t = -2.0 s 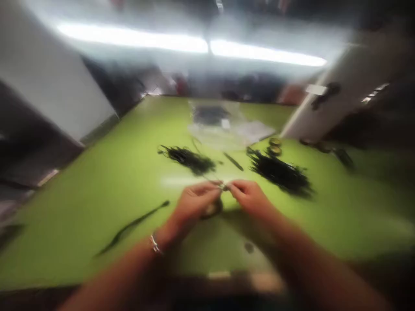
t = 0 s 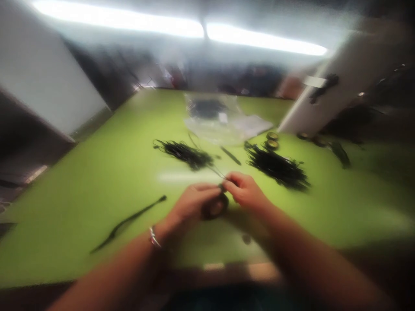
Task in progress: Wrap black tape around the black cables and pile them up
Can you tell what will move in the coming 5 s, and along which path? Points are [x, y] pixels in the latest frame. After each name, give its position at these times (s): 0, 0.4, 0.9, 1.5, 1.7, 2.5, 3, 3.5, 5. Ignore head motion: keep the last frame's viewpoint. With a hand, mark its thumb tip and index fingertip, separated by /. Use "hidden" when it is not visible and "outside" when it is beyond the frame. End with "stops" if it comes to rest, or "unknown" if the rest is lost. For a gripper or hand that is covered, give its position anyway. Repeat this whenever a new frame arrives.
roll of black tape: [215, 206] [209, 201] [211, 201] [213, 200] [210, 200] [206, 197] [210, 198] [211, 200] [208, 197]
looped black cable: [224, 178] [226, 171] [213, 183] [213, 184] [213, 183] [212, 180] [215, 179] [215, 180] [213, 182]
left hand: [224, 189]/[223, 193] [219, 183]/[218, 188] [224, 187]/[222, 190] [224, 186]/[222, 193] [219, 182]/[217, 188] [214, 177]/[213, 183] [215, 178]/[216, 184] [220, 185]/[220, 184] [217, 179]/[216, 187]
right hand: [222, 183]/[227, 190] [231, 176]/[226, 181] [221, 188]/[232, 200] [224, 189]/[238, 199] [232, 170]/[226, 182] [224, 185]/[223, 179] [228, 181]/[225, 184] [232, 179]/[230, 182] [227, 181]/[224, 183]

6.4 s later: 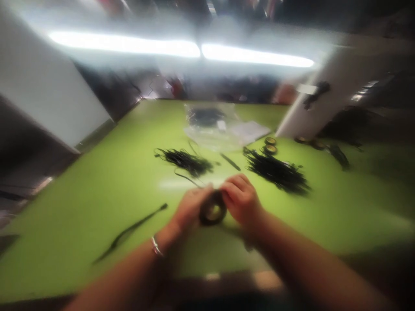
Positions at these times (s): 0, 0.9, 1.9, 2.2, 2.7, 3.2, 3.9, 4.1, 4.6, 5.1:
roll of black tape: [213, 209] [213, 204] [212, 209] [212, 211] [209, 205] [207, 209] [210, 210] [210, 208] [206, 210] [207, 202]
left hand: [214, 185]/[214, 201] [220, 190]/[217, 197] [218, 192]/[219, 196] [224, 198]/[222, 206] [220, 195]/[218, 196] [214, 186]/[211, 198] [222, 197]/[221, 201] [217, 199]/[217, 201] [213, 188]/[211, 196] [218, 192]/[217, 197]

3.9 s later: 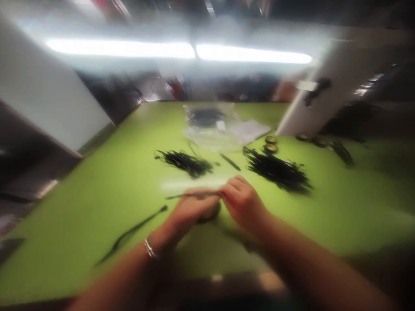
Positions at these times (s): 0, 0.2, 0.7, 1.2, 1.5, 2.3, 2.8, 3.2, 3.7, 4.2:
roll of black tape: [209, 211] [208, 209] [205, 211] [205, 203] [206, 198] [205, 208] [205, 209] [205, 210] [203, 209] hidden
left hand: [221, 198]/[220, 202] [215, 200]/[216, 202] [211, 189]/[210, 197] [217, 194]/[216, 198] [223, 200]/[221, 200] [211, 190]/[212, 196] [215, 195]/[218, 196] [216, 200]/[219, 197] [212, 191]/[212, 195] [219, 196]/[219, 196]
right hand: [224, 192]/[222, 200] [229, 188]/[225, 196] [225, 192]/[216, 192] [223, 193]/[219, 191] [224, 191]/[223, 196] [225, 192]/[221, 199] [221, 197]/[222, 203] [229, 188]/[224, 195] [226, 190]/[221, 192] [225, 191]/[224, 196]

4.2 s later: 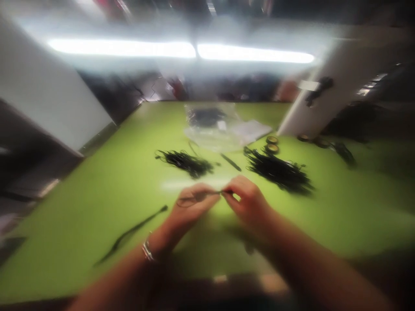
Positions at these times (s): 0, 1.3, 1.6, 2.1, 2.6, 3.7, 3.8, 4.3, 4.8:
right hand: [225, 192]/[224, 196] [225, 191]/[223, 195] [231, 190]/[221, 189] [220, 197]/[218, 197] [222, 197]/[223, 205] [222, 196]/[224, 202] [223, 194]/[224, 198] [228, 187]/[224, 184] [221, 196]/[218, 196]

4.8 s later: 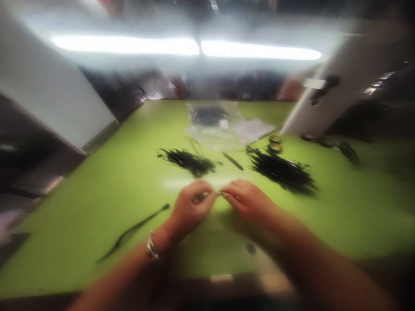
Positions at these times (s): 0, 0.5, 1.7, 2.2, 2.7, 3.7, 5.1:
left hand: [217, 193]/[215, 199] [221, 196]/[220, 197] [214, 195]/[214, 169] [218, 194]/[217, 193] [218, 197]/[219, 194] [217, 192]/[215, 195] [219, 191]/[206, 166]
right hand: [223, 196]/[220, 195] [230, 188]/[228, 190] [231, 187]/[229, 190] [229, 189]/[226, 192] [224, 196]/[226, 204] [222, 196]/[219, 195] [228, 191]/[226, 194]

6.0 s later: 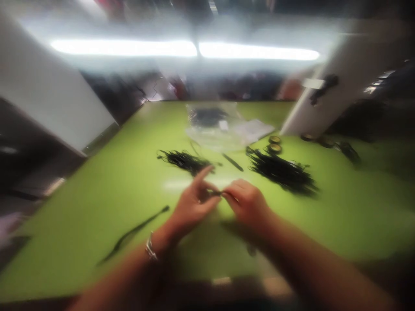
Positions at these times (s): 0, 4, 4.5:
looped black cable: [219, 194] hidden [322, 210]
left hand: [219, 198]/[211, 167] outside [251, 214]/[245, 219]
right hand: [225, 193]/[226, 201] outside [315, 183]/[297, 184]

